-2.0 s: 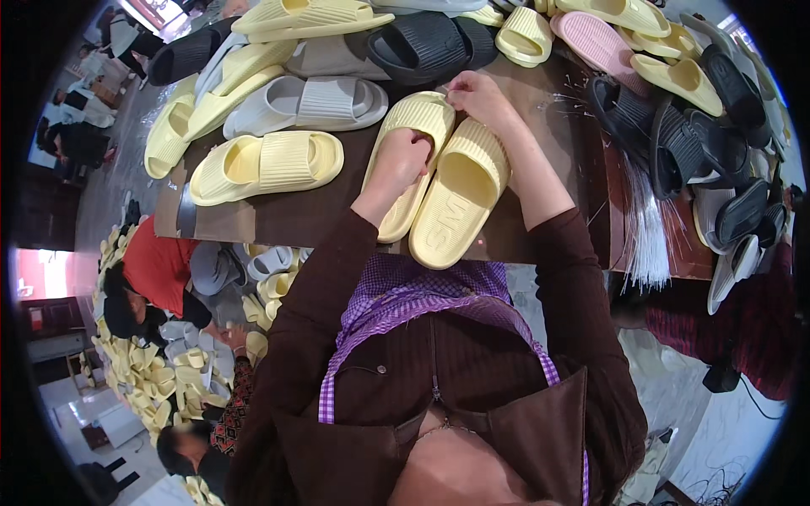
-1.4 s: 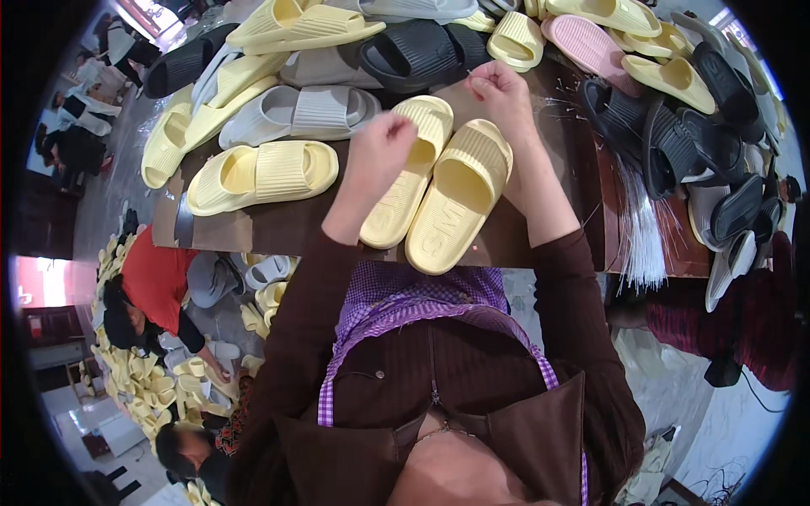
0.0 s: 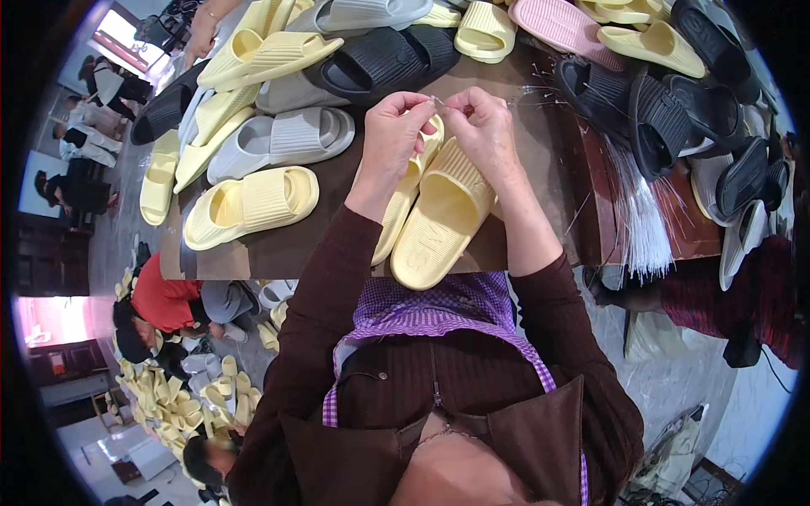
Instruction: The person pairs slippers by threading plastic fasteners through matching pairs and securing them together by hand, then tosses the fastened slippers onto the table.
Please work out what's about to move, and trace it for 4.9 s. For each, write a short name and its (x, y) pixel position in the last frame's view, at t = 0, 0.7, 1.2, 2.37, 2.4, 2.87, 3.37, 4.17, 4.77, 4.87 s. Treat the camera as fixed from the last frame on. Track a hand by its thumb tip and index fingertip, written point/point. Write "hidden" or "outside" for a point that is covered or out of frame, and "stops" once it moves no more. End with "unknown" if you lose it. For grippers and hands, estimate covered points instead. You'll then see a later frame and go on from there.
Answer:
yellow ribbed slipper: (402, 197) (403, 197) (397, 204) (398, 160) (396, 154) (449, 160) hidden hidden hidden hidden
yellow ribbed slipper: (444, 215) (443, 215) (443, 214) (458, 194) (461, 189) (400, 125) hidden hidden hidden hidden
black ribbed slipper: (433, 52) (433, 52) (433, 52) (433, 52) (433, 52) (433, 52) (433, 52) (417, 46) (404, 42) (402, 41)
left hand: (432, 106)/(431, 103) (436, 110)/(437, 109) (438, 121)/(440, 121) (374, 225)/(374, 197) (372, 222)/(369, 194) (399, 204)/(402, 186) (392, 213)/(397, 202) (224, 238)/(253, 58) (151, 199)/(144, 123) (136, 197)/(129, 125)
right hand: (450, 111)/(454, 108) (449, 112)/(451, 107) (448, 118)/(444, 115) (481, 218)/(474, 197) (487, 210)/(474, 194) (455, 197)/(448, 181) unknown

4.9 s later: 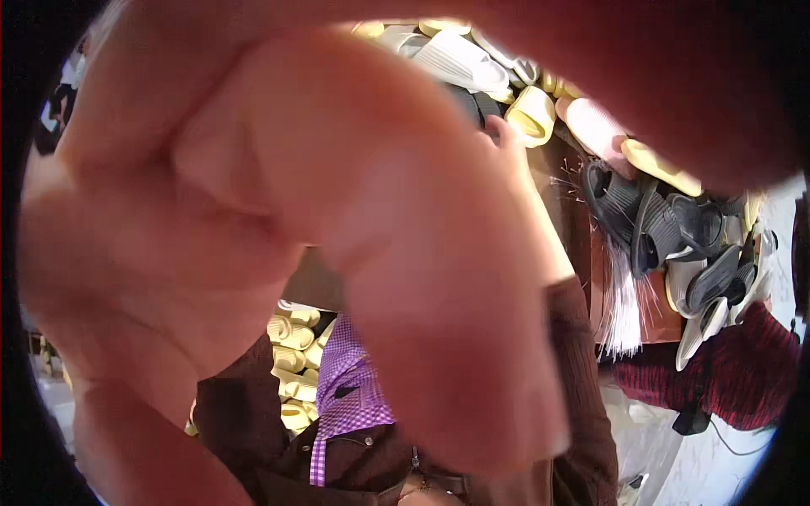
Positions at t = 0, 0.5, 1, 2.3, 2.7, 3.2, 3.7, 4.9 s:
black ribbed slipper: hidden (414, 224) (414, 243) (432, 229) stops
black ribbed slipper: (473, 108) (482, 185) (482, 220) (508, 251) stops
thin plastic fastener: hidden hidden hidden hidden hidden (512, 320) (540, 332) (500, 279)
left hand: (256, 162)/(270, 63) (355, 240)/(342, 216) (360, 249)/(363, 228) (447, 151)/(453, 131) (474, 225)/(481, 206) (508, 285)/(522, 268) (510, 331)/(518, 327) (494, 299)/(501, 308)
right hand: (481, 133)/(488, 122) (449, 225)/(454, 216) (530, 217)/(530, 210) (609, 267)/(611, 251) (586, 296)/(585, 283) (533, 305)/(534, 299) (583, 324)/(584, 316) (524, 264)/(526, 249)

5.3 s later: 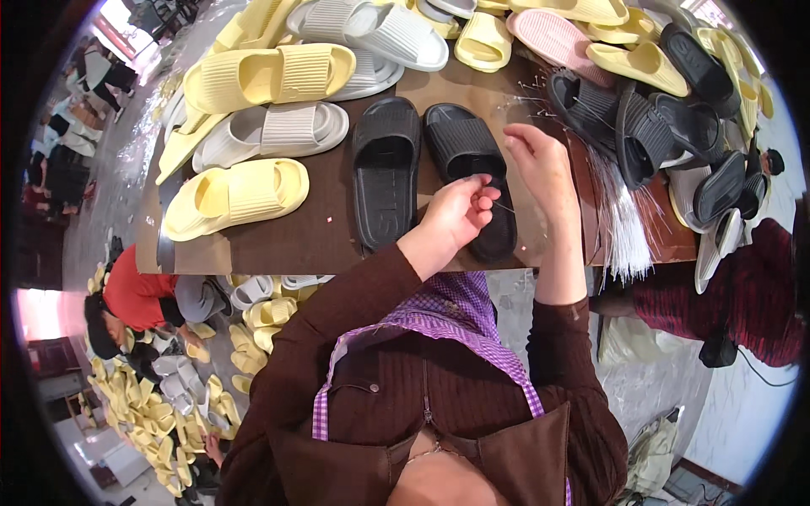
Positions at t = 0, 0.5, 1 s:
left hand: (477, 176)/(487, 180) (478, 167)/(488, 169) (463, 184)/(470, 179)
right hand: (511, 140)/(510, 128) (459, 111)/(467, 104) (472, 93)/(475, 89)

